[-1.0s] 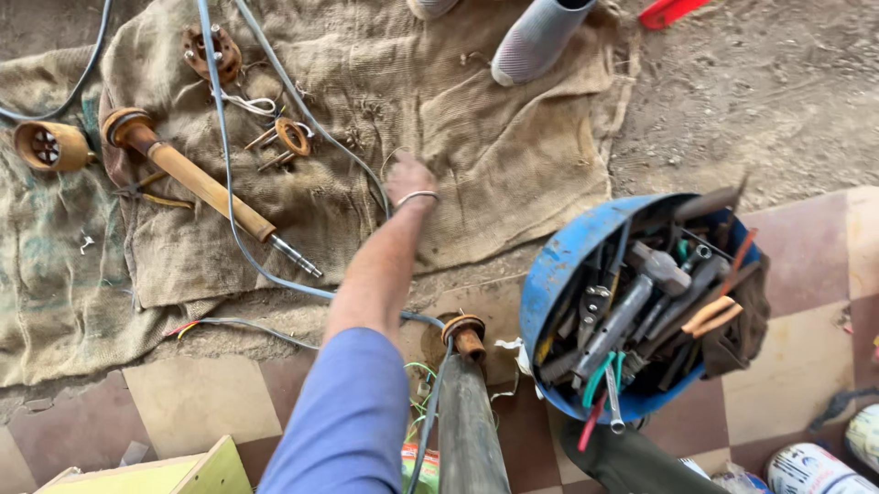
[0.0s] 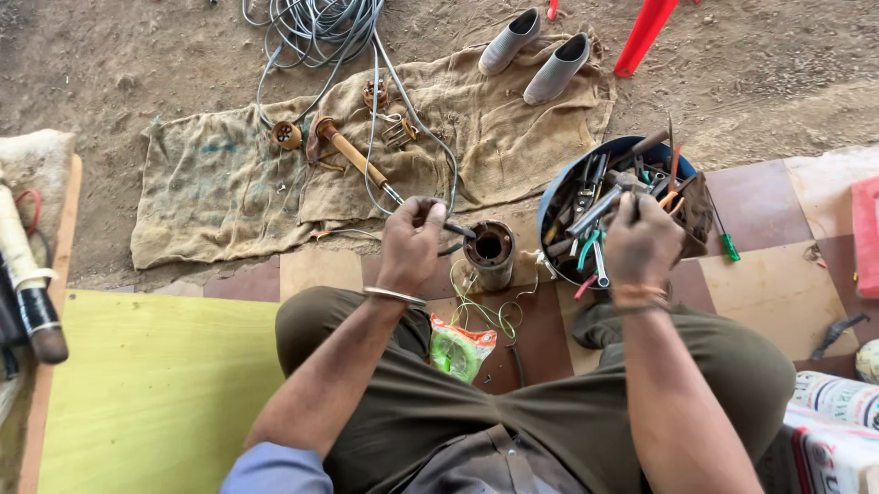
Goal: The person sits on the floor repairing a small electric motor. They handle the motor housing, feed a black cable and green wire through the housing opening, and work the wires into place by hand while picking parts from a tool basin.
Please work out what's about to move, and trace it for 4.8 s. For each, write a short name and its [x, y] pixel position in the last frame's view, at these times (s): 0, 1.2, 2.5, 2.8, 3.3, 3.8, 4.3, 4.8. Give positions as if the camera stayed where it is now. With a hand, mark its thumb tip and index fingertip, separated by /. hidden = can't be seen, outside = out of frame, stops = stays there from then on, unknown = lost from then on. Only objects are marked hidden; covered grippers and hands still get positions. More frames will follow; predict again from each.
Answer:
cylindrical metal motor housing: [490, 255] [499, 259] [506, 258] [507, 256] [509, 257] stops
black and grey cable: [452, 226] [417, 235] [417, 231] [417, 226] [419, 229] [426, 220] stops
left hand: [443, 208]/[447, 207] [445, 238]/[452, 230] [470, 252]/[474, 228] [472, 249]/[476, 229] [474, 248]/[478, 231] [475, 246]/[482, 231] [460, 242]/[479, 224] [476, 254]/[482, 225]
right hand: [626, 199]/[615, 212] [506, 204]/[504, 188] [515, 242]/[511, 226] [518, 251]/[513, 237] [514, 234]/[512, 219] [514, 236]/[504, 224] [510, 229]/[498, 212] [505, 231]/[498, 218]

